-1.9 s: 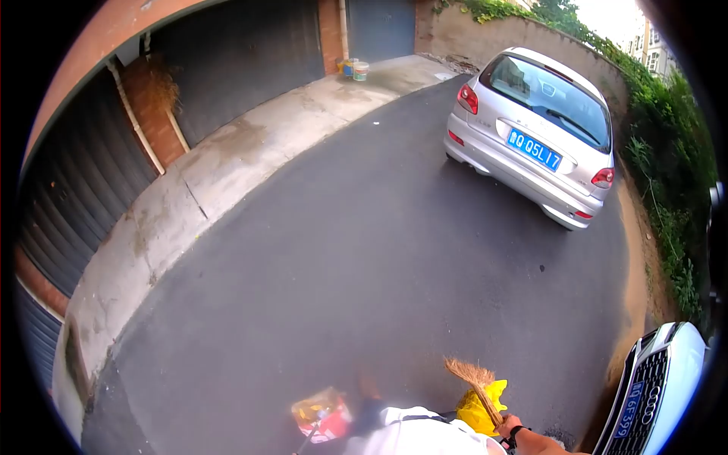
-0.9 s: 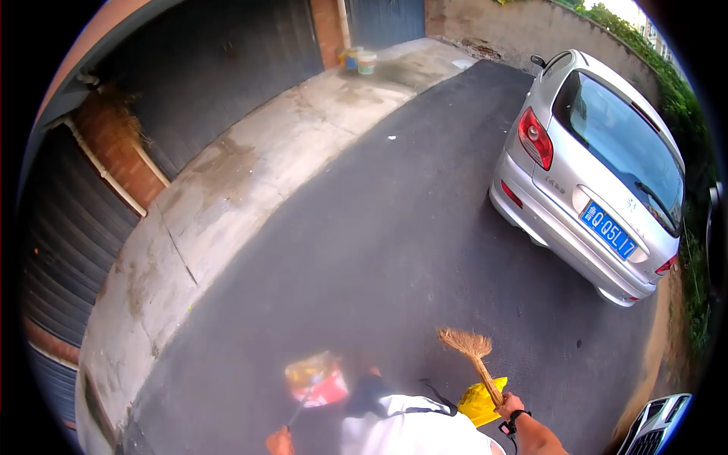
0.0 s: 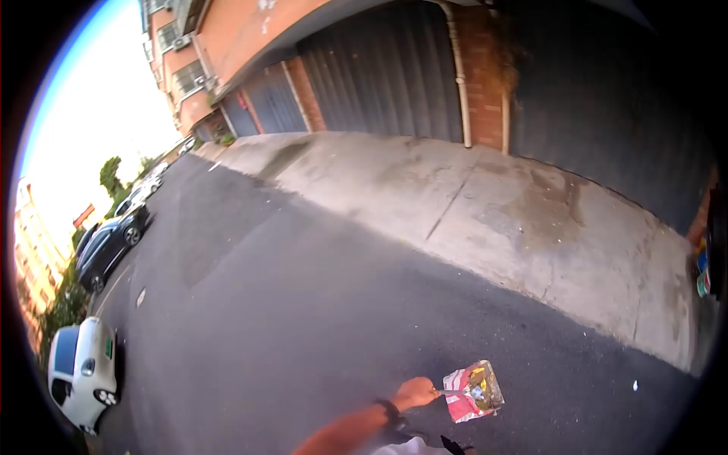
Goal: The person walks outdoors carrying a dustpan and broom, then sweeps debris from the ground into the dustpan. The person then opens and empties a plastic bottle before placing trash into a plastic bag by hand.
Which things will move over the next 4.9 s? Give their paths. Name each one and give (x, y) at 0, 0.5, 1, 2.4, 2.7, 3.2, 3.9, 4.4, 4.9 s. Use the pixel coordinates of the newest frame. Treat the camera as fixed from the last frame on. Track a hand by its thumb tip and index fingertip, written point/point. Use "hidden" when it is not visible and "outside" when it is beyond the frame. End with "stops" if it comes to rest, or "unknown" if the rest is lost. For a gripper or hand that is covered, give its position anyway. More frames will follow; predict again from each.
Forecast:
red long-handled dustpan: (402, 404) (481, 394) hidden (422, 383) (478, 372) (548, 373) (596, 374) (597, 370) (594, 366)
straw hand broom: hidden hidden hidden (577, 424) (586, 430) (584, 438) (582, 414) (592, 406) (573, 403)
yellow plastic bag: hidden hidden hidden (542, 446) outside outside (570, 431) stops

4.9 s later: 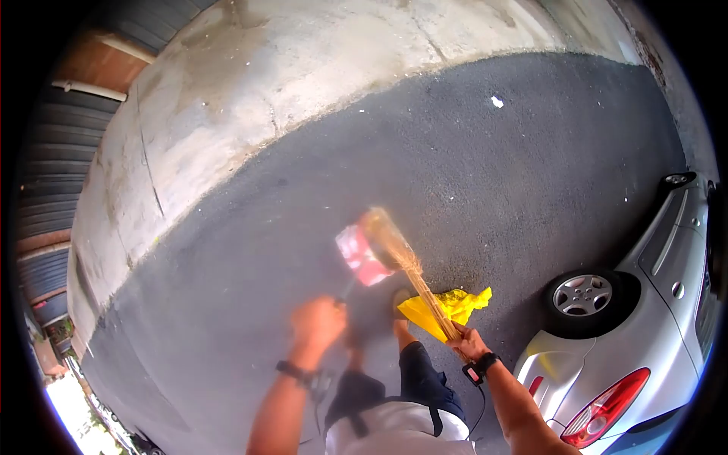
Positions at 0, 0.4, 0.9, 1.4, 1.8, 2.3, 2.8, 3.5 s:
red long-handled dustpan: (366, 248) (326, 265) (235, 324) (159, 360) (131, 357) (116, 345) (103, 322) (96, 301)
straw hand broom: (409, 267) (410, 252) (382, 295) (256, 277) (184, 249) (122, 246) (103, 250) (104, 220)
yellow plastic bag: (445, 309) (415, 307) (369, 337) (269, 325) (203, 294) (142, 282) (115, 276) (120, 256)
left hand: (343, 307)/(332, 314) (327, 311)/(322, 314) (243, 368)/(246, 370) (181, 403)/(188, 404) (148, 395)/(156, 399) (130, 379)/(135, 384) (111, 360)/(115, 364) (99, 333)/(100, 338)
right hand: (447, 342)/(447, 322) (427, 302)/(425, 293) (414, 346)/(411, 352) (287, 327)/(292, 326) (203, 283)/(208, 279) (134, 273)/(136, 265) (109, 271)/(112, 264) (111, 251)/(112, 241)

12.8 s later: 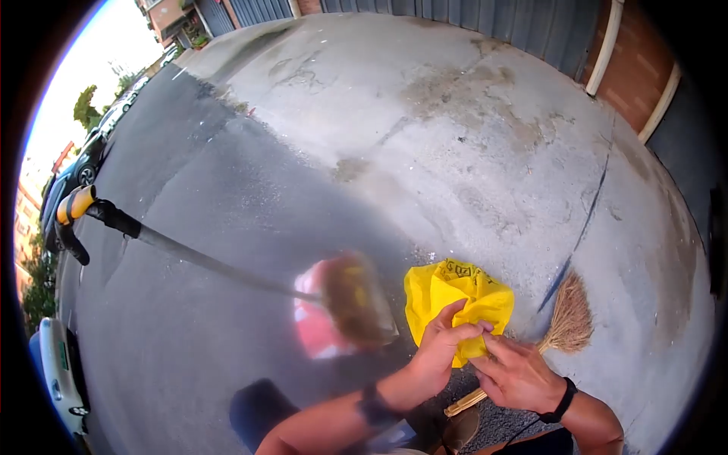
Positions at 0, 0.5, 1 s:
straw hand broom: (554, 333) (553, 335) (566, 317)
yellow plastic bag: (457, 305) (448, 282) (490, 230)
left hand: (478, 324)/(473, 302) (520, 298)/(532, 268) (592, 299)/(612, 279)
right hand: (486, 373)/(479, 359) (502, 380)/(501, 386) (493, 374)/(489, 382)

